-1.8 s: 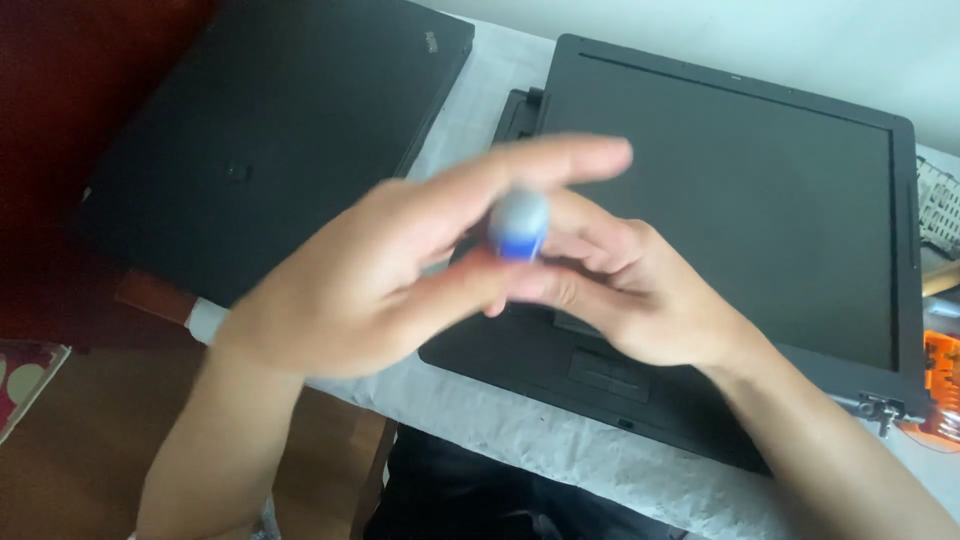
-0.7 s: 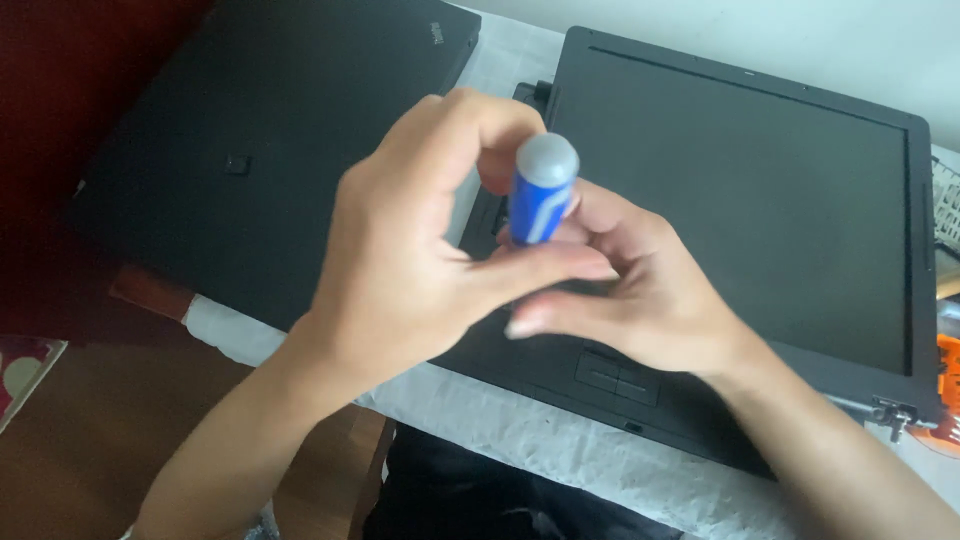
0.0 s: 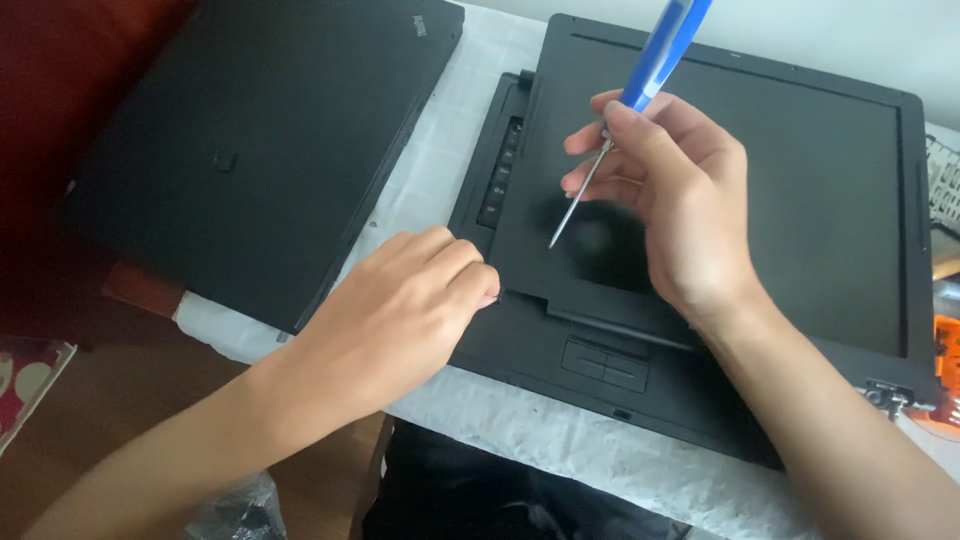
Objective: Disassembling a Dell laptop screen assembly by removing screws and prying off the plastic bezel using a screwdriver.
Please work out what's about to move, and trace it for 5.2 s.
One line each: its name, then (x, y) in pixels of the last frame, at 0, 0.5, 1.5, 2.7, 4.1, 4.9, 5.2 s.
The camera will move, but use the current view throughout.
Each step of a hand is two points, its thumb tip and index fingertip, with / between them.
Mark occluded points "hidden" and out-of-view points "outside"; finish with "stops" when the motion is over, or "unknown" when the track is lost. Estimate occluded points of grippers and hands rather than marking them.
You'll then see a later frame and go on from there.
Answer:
blue and grey screwdriver: (638, 98) (641, 110) (796, 188) outside outside outside outside
black Dell laptop screen assembly: (720, 207) (720, 207) (720, 207) (657, 244) (637, 241) stops
left hand: (462, 294)/(479, 302) (454, 268)/(453, 316) (617, 224)/(628, 241) (585, 406)/(652, 267) (899, 125)/(905, 116) (913, 106)/(938, 108) (915, 104)/(932, 106)
right hand: (615, 113)/(594, 118) (623, 121)/(596, 127) (717, 219)/(733, 228) outside (955, 59)/(948, 45) (954, 80)/(918, 55) (947, 89)/(913, 59)

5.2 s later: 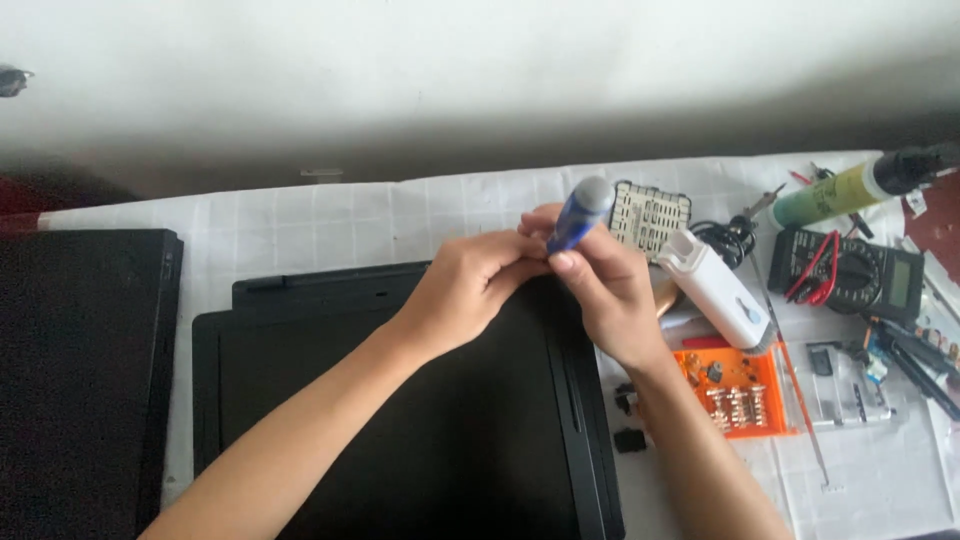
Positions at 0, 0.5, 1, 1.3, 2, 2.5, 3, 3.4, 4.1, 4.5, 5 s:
blue and grey screwdriver: (574, 222) (594, 228) (591, 241) (596, 234) (597, 226) (585, 215) (603, 204) (575, 218) (589, 218) (583, 217) (601, 218)
left hand: (550, 257)/(561, 256) (548, 263)/(561, 261) (556, 265)/(565, 266) (557, 263)/(562, 267) (559, 267)/(556, 263) (558, 267)/(562, 261) (559, 264)/(564, 255) (559, 270)/(552, 263) (564, 274)/(553, 270) stops
right hand: (559, 252)/(533, 223) (551, 271)/(576, 233) (554, 274)/(542, 259) (555, 267)/(530, 241) (555, 261)/(559, 237) (577, 244)/(553, 236) (554, 254)/(553, 236) (548, 267)/(553, 227) (548, 262)/(546, 229) (541, 270)/(543, 234) (559, 251)/(548, 223)

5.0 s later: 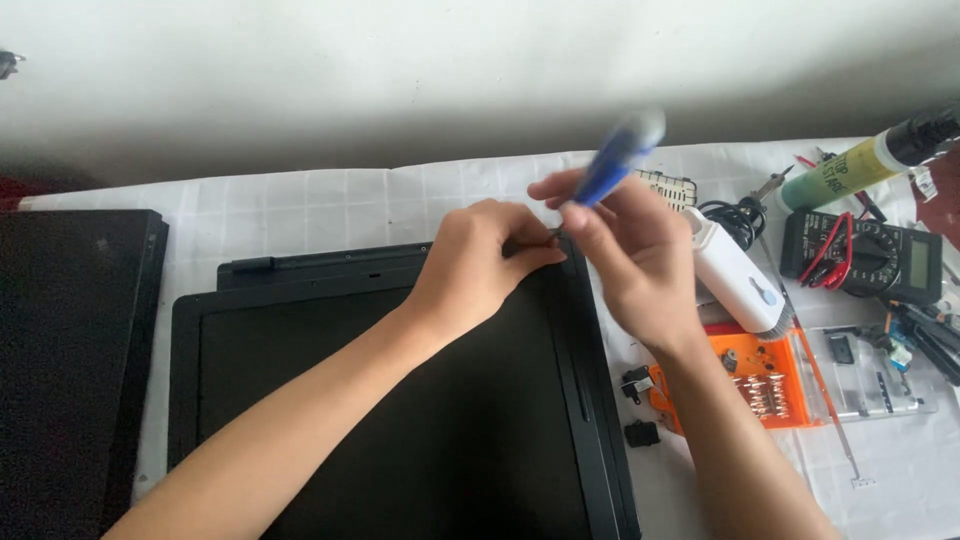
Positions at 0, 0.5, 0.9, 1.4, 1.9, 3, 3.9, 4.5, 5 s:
blue and grey screwdriver: (605, 171) (626, 190) (728, 155) (722, 221) (706, 230) (486, 187) (395, 227) (443, 219) (436, 194)
left hand: (562, 252)/(548, 243) (554, 253)/(554, 239) (530, 252)/(528, 253) (542, 269)/(540, 248) (521, 267)/(537, 243) (443, 268)/(447, 257) (427, 274)/(431, 255) (442, 269)/(430, 260) (438, 261)/(432, 258)
right hand: (560, 208)/(548, 181) (562, 211)/(541, 201) (675, 155)/(632, 160) (692, 201)/(653, 197) (667, 210)/(628, 211) (426, 225)/(428, 210) (401, 261)/(392, 239) (398, 266)/(401, 238) (416, 255)/(418, 213)

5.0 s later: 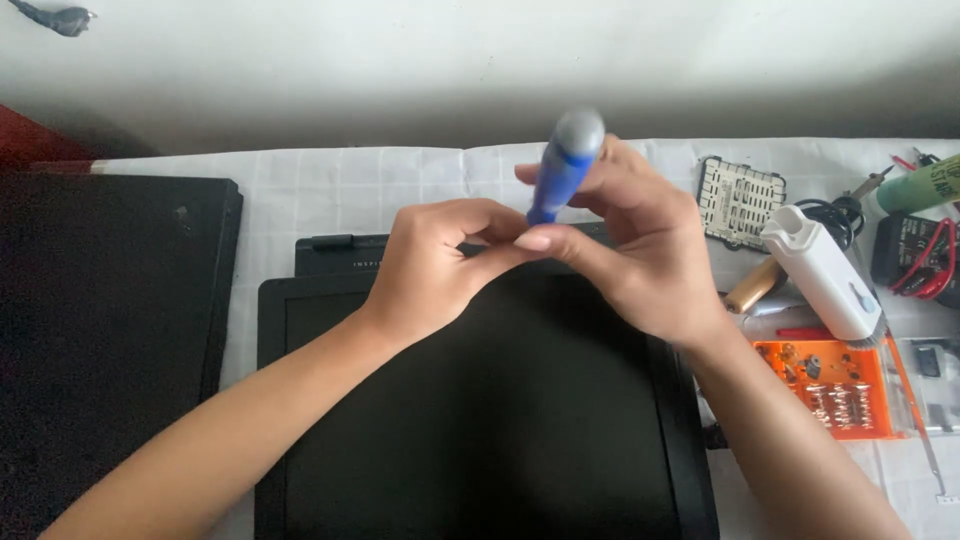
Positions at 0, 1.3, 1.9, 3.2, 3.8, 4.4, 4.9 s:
blue and grey screwdriver: (558, 177) (540, 164) (555, 163) (628, 135) (904, 242) outside (786, 151)
left hand: (542, 248)/(534, 245) (538, 244)/(536, 225) (535, 249)/(546, 233) (514, 265)/(510, 261) (529, 258)/(520, 262) (795, 359)/(787, 361) (689, 242)/(702, 222)
right hand: (530, 241)/(535, 197) (534, 223)/(535, 181) (552, 214)/(548, 140) (602, 184)/(595, 109) (874, 264)/(870, 211) outside (729, 200)/(756, 165)

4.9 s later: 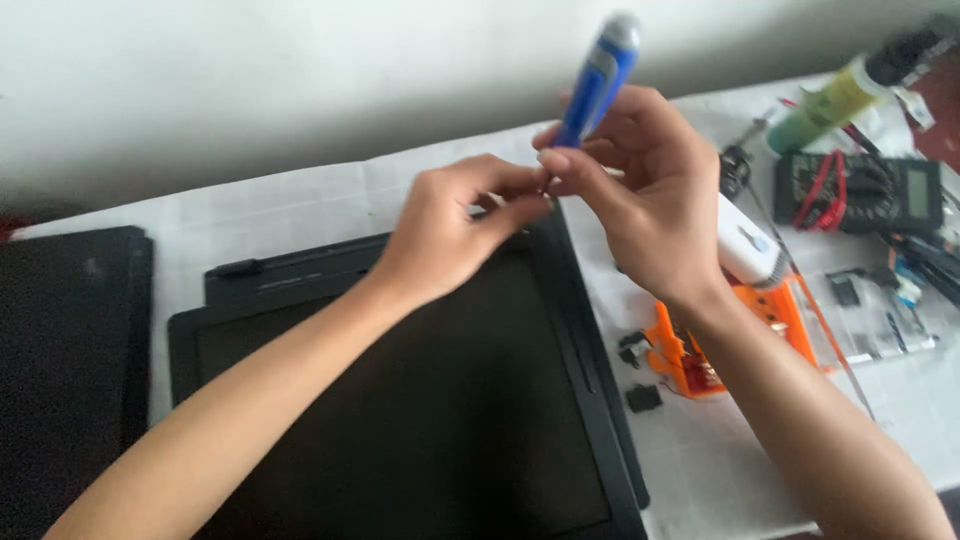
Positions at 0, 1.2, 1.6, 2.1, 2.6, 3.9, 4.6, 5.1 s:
blue and grey screwdriver: (588, 102) (570, 117) (580, 107) (562, 113) (581, 103) (571, 125) (569, 125) (338, 178)
left hand: (545, 206)/(555, 185) (554, 210)/(550, 169) (545, 218)/(532, 208) (527, 238)/(522, 226) (530, 237)/(520, 228) (534, 217)/(532, 220) (526, 221)/(527, 228) (313, 374)/(306, 227)
right hand: (550, 157)/(571, 120) (520, 175)/(546, 132) (530, 166)/(536, 130) (540, 169)/(560, 125) (536, 152)/(562, 112) (533, 175)/(538, 130) (531, 182)/(537, 114) (310, 247)/(304, 190)

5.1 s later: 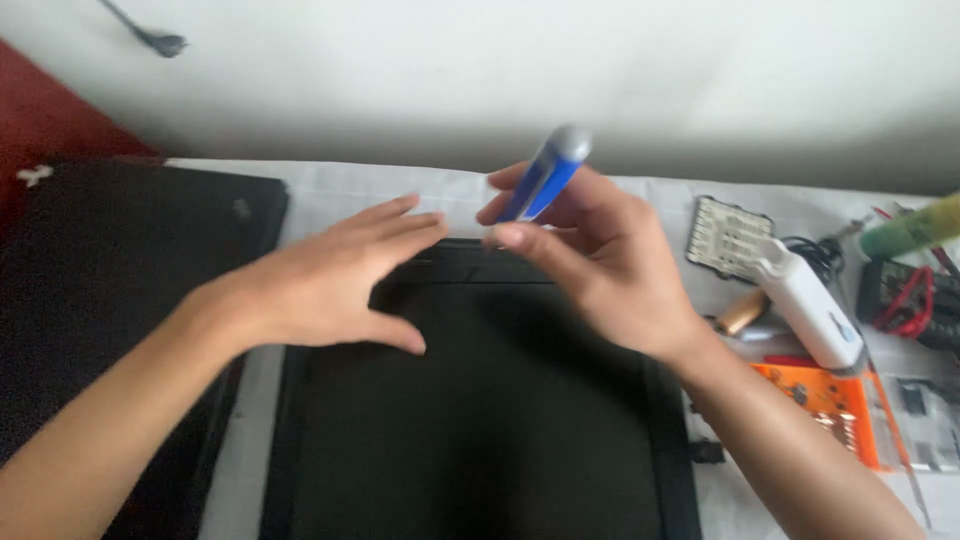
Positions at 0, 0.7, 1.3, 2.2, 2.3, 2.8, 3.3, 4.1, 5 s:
blue and grey screwdriver: (537, 186) (494, 165) (489, 178) (490, 199) (482, 197) (489, 207) (494, 192) (477, 185) (469, 185)
left hand: (422, 351)/(446, 221) (466, 262)/(473, 257) (470, 256)/(481, 249) (479, 261)/(494, 247) (482, 256)/(495, 241) (485, 257)/(477, 263) (479, 255)/(487, 242) (480, 248)/(492, 243) (482, 247)/(462, 254)
right hand: (501, 237)/(497, 189) (465, 204)/(469, 166) (471, 224)/(476, 184) (481, 232)/(472, 218) (476, 232)/(467, 215) (462, 255)/(478, 185) (478, 233)/(469, 206) (456, 246)/(461, 199) (450, 241)/(457, 204)

